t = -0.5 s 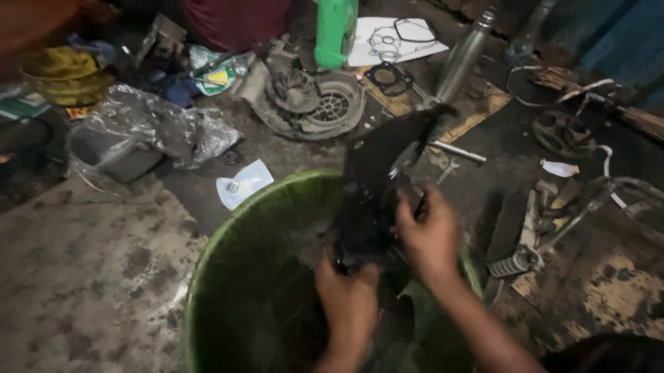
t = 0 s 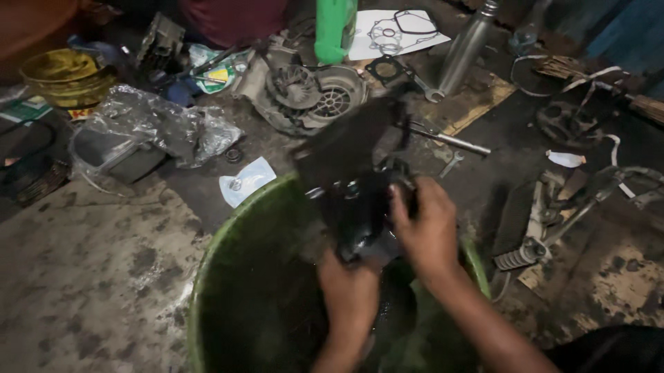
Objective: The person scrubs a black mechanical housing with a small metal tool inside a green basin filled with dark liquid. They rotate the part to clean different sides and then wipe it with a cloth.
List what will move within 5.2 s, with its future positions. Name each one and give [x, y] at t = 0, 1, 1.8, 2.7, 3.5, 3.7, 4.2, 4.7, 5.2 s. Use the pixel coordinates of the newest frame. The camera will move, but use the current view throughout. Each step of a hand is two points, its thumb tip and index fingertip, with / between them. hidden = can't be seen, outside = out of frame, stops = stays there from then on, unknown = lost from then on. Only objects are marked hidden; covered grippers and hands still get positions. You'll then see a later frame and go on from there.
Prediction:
black mechanical housing: [353, 181] [302, 265] [231, 325] [233, 307] [235, 261] [248, 257] [165, 262] [186, 273] [205, 274]
small dark scrubbing tool: [400, 189] [644, 120] [464, 184] [464, 212] stops
crumpled clear plastic bag: [171, 126] [171, 126] [171, 126] [188, 140] [302, 91] [443, 136] [408, 204] [436, 208] [439, 205]
left hand: [375, 253]/[360, 227] [338, 252]/[371, 252] [277, 338]/[300, 330] [247, 318]/[247, 302] [231, 295]/[240, 280] [235, 290]/[236, 277] [181, 306]/[192, 297] [210, 313]/[220, 303] [213, 309]/[221, 301]
right hand: [395, 189]/[410, 184] [641, 125]/outside [463, 189]/[479, 186] [270, 164]/[257, 137] [354, 84]/[352, 73] [483, 113]/[483, 108] [428, 211]/[424, 201] [440, 236]/[428, 213] [442, 230]/[449, 223]

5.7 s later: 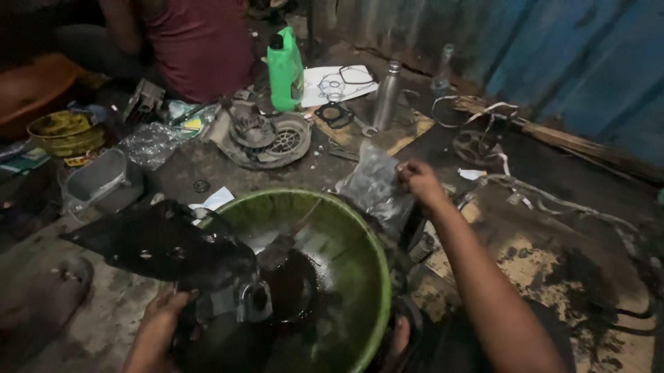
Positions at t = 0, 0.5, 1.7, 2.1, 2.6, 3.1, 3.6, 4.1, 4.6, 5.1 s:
black mechanical housing: [187, 259] [210, 251] [230, 262] [236, 254] [231, 260] [237, 268] [239, 261] [227, 247] [233, 252] [241, 259]
crumpled clear plastic bag: [376, 189] [428, 189] [404, 199] [408, 189] [398, 214] [421, 254] stops
grey cloth: hidden [440, 158] [424, 161] [423, 159] [417, 178] [444, 126] [430, 203] [525, 213] outside outside
left hand: [187, 294]/[195, 290] [195, 293]/[197, 282] [202, 294]/[197, 283] [211, 287]/[198, 278] [205, 289]/[199, 279] [205, 294]/[194, 283] [208, 289]/[204, 276] [203, 282]/[207, 274] [204, 286]/[195, 271] [208, 291]/[206, 277]
right hand: [400, 168]/[397, 171] [427, 160]/[425, 164] [444, 142]/[434, 142] [452, 151]/[445, 146] [451, 151]/[435, 144] [474, 126]/[465, 118] [464, 136]/[465, 134] [629, 192]/[560, 169] [525, 223]/[515, 198] [469, 119]/[473, 87]

